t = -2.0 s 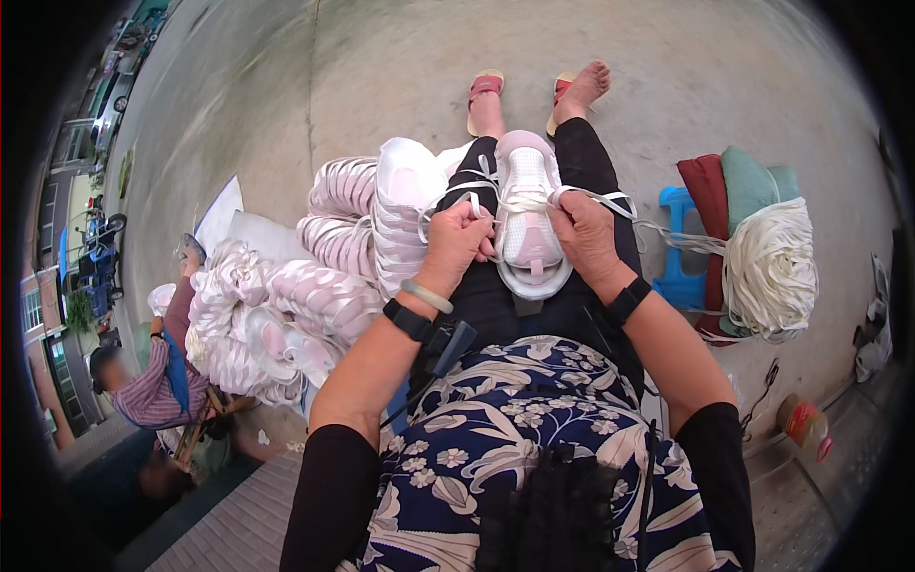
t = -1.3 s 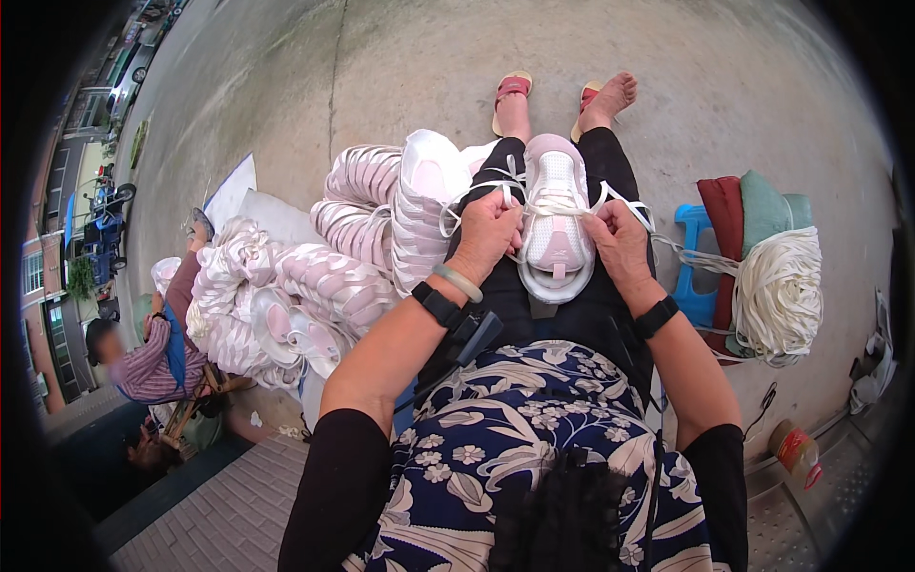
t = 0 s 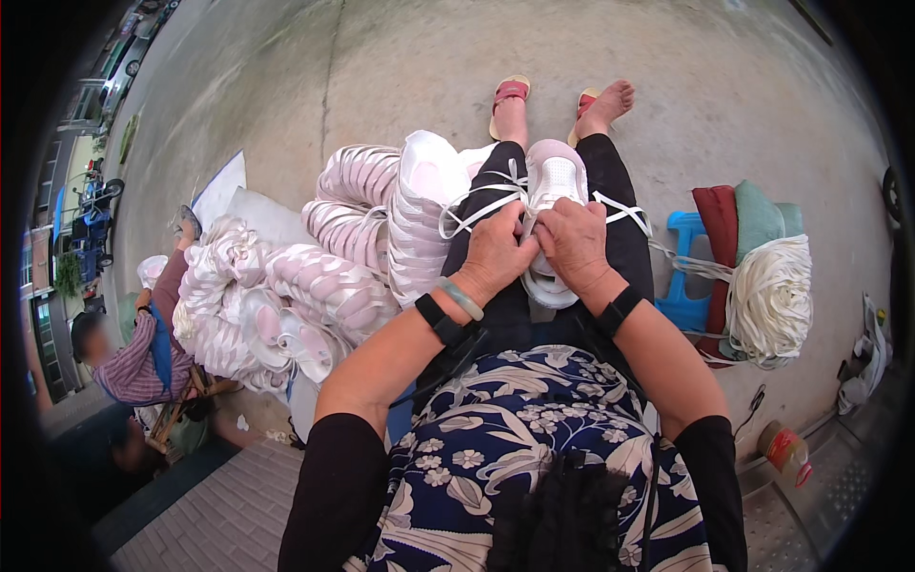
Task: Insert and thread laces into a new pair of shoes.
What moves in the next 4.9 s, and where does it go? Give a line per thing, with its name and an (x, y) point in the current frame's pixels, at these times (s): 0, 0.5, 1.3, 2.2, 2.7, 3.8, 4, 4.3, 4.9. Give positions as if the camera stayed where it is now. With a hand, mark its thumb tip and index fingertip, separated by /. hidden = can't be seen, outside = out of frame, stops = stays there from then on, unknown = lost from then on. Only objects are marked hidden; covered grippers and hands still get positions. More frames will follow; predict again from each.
left hand: (532, 236)/(528, 215) (533, 237)/(529, 215) (550, 242)/(547, 237) (541, 238)/(537, 231) (541, 241)/(537, 234) (546, 230)/(547, 225) (546, 229)/(546, 222) (534, 233)/(529, 222) (522, 208)/(518, 204)
right hand: (540, 229)/(546, 230) (592, 259)/(596, 262) (588, 245)/(595, 241) (568, 250)/(587, 237) (568, 250)/(584, 235) (568, 234)/(569, 227) (566, 231)/(567, 229) (638, 246)/(639, 247) (583, 247)/(585, 232)

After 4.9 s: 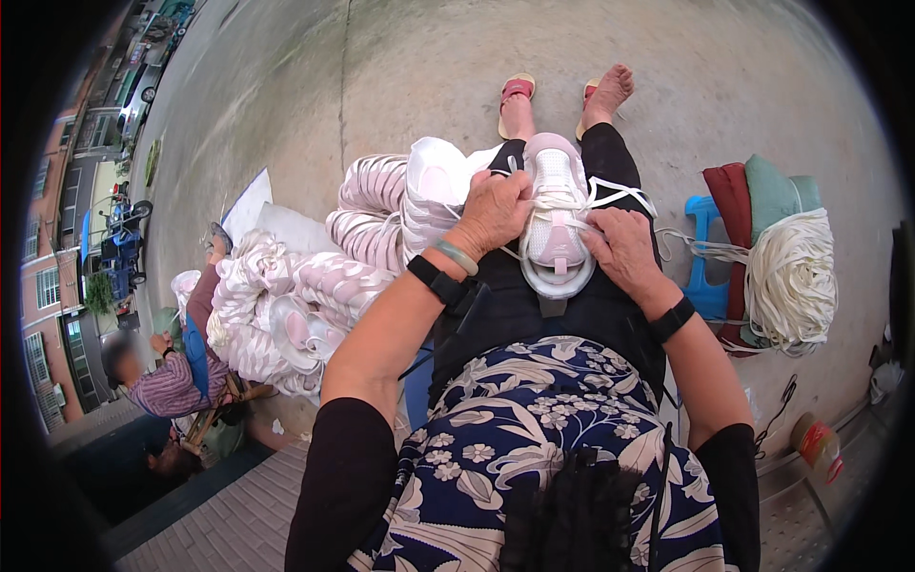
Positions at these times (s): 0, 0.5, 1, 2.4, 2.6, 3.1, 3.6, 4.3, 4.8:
flat white shoelace: (558, 204) (553, 205) (557, 203) (577, 213) (559, 212) (557, 214) (555, 216) (539, 218) (543, 224)
left hand: (523, 203)/(518, 199) (482, 172)/(486, 172) (529, 203)/(525, 201) (566, 228)/(563, 231) (437, 251)/(436, 253) (433, 253)/(428, 245) (477, 241)/(479, 241) (511, 237)/(509, 235) (507, 242)/(529, 224)
right hand: (587, 236)/(589, 221) (681, 261)/(684, 266) (709, 318)/(710, 310) (588, 235)/(588, 206) (589, 238)/(594, 202) (588, 236)/(597, 199) (585, 237)/(591, 202) (561, 209)/(550, 212) (541, 192)/(529, 221)

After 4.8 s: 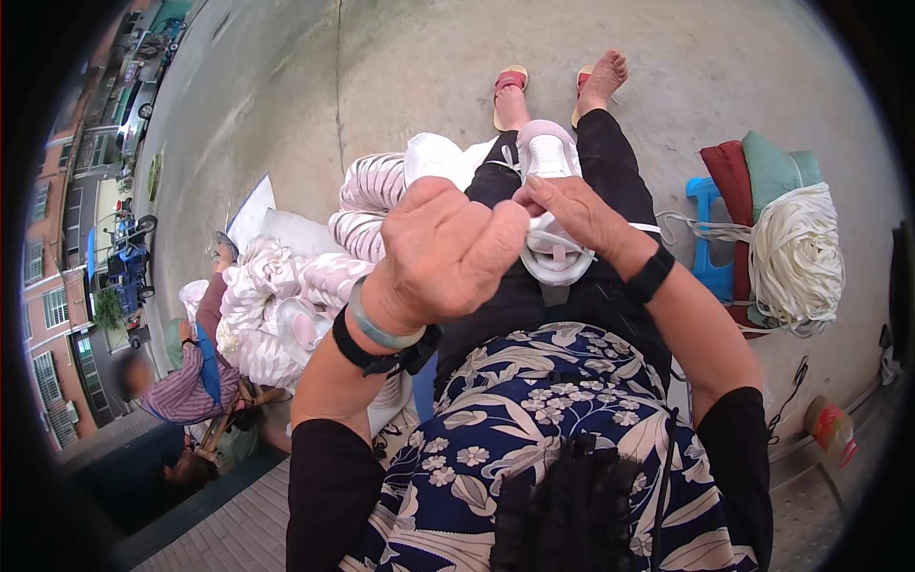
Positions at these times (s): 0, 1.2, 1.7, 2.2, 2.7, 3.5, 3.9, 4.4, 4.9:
flat white shoelace: (535, 209) (566, 194) (571, 190) (558, 183) (558, 178) (548, 179) (567, 195) (551, 200) (553, 195)
left hand: (497, 227)/(515, 207) (606, 232)/(608, 220) (570, 151)/(578, 139) (557, 137)/(556, 113) (547, 135)/(544, 111) (531, 137)/(522, 112) (558, 185)/(558, 155) (538, 221)/(536, 212) (541, 225)/(542, 214)
right hand: (533, 177)/(524, 208) (837, 114)/(819, 89) (603, 211)/(597, 210) (577, 206)/(574, 204) (575, 202)/(571, 201) (558, 208)/(556, 208) (562, 207)/(564, 200) (568, 203)/(569, 205) (571, 206)/(568, 203)

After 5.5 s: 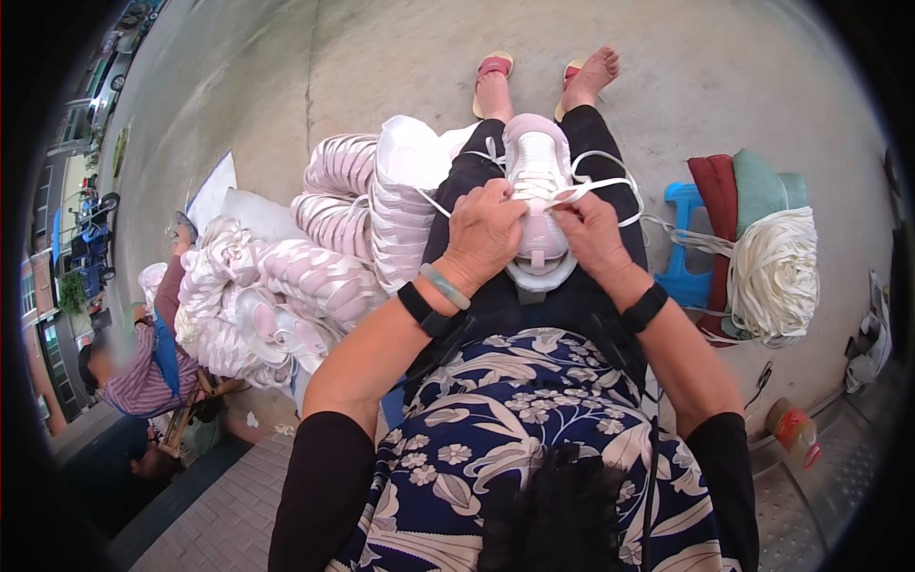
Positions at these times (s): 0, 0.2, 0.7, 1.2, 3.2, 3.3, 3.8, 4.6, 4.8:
left hand: (516, 217)/(522, 206) (511, 220)/(520, 208) (520, 214)/(519, 205) (524, 213)/(521, 208) (385, 213)/(387, 208) (335, 225)/(336, 224) (361, 231)/(358, 230) (312, 245)/(309, 249) (270, 250)/(269, 256)
right hand: (556, 214)/(554, 206) (554, 215)/(552, 207) (555, 213)/(555, 212) (561, 215)/(563, 216) (648, 228)/(657, 227) (667, 238)/(677, 235) (684, 217)/(686, 228) (720, 306)/(720, 305) (766, 326)/(769, 316)

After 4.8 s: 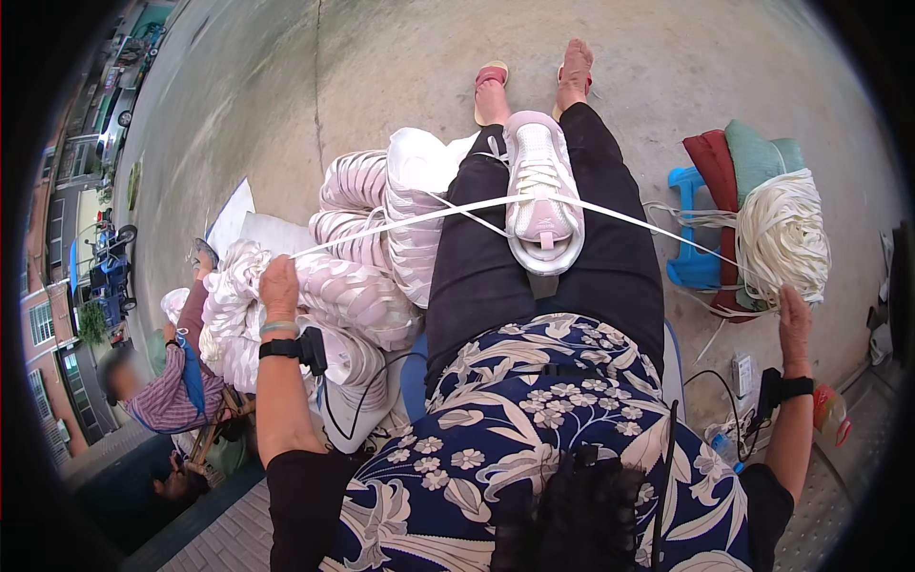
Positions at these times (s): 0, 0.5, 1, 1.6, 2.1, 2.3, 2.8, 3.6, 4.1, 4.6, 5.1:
left hand: (291, 261)/(290, 267) (473, 229)/(473, 243) (510, 167)/(511, 181) (496, 185)/(500, 198) (506, 194)/(507, 202) (508, 190)/(510, 199) (516, 192)/(516, 202) (535, 220)/(517, 190) (521, 213)/(519, 205) (520, 212)/(520, 199) (499, 191)/(492, 180)
right hand: (781, 294)/(783, 284) (619, 233)/(616, 243) (583, 184)/(582, 189) (577, 193)/(579, 192) (568, 197)/(576, 197) (575, 197)/(580, 196) (580, 197)/(588, 198) (557, 208)/(562, 206) (531, 206)/(535, 204) (630, 236)/(636, 238) (677, 260)/(679, 244)

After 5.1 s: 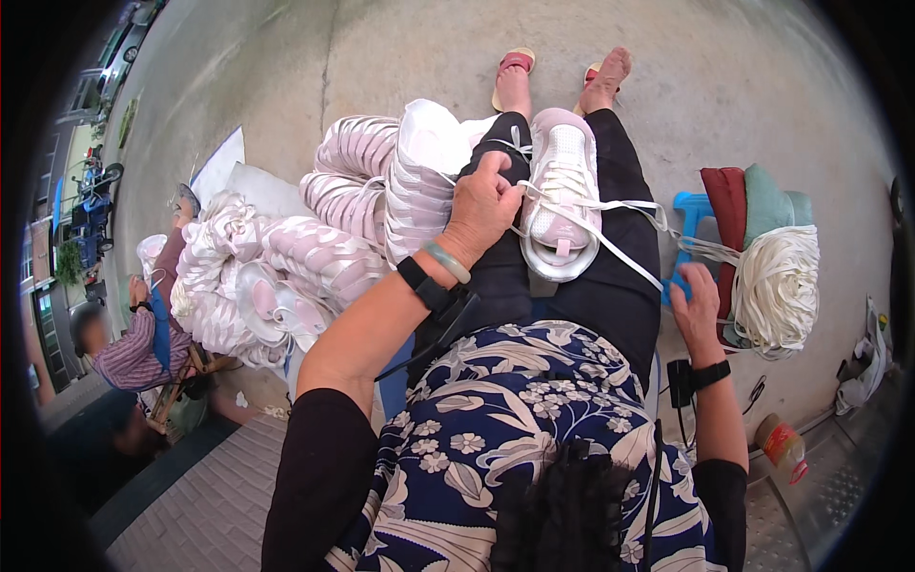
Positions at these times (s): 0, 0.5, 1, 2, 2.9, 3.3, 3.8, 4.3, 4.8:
left hand: (516, 186)/(511, 173) (514, 184)/(519, 175) (532, 188)/(536, 189) (571, 210)/(568, 203) (453, 216)/(454, 212) (383, 244)/(376, 235) (527, 214)/(514, 207) (515, 196)/(504, 202) (532, 203)/(511, 219)
right hand: (677, 287)/(681, 271) (605, 255)/(605, 236) (606, 247)/(609, 237) (583, 234)/(596, 207) (590, 238)/(604, 203) (595, 231)/(605, 204) (594, 198)/(598, 206) (605, 186)/(599, 195) (597, 199)/(593, 203)

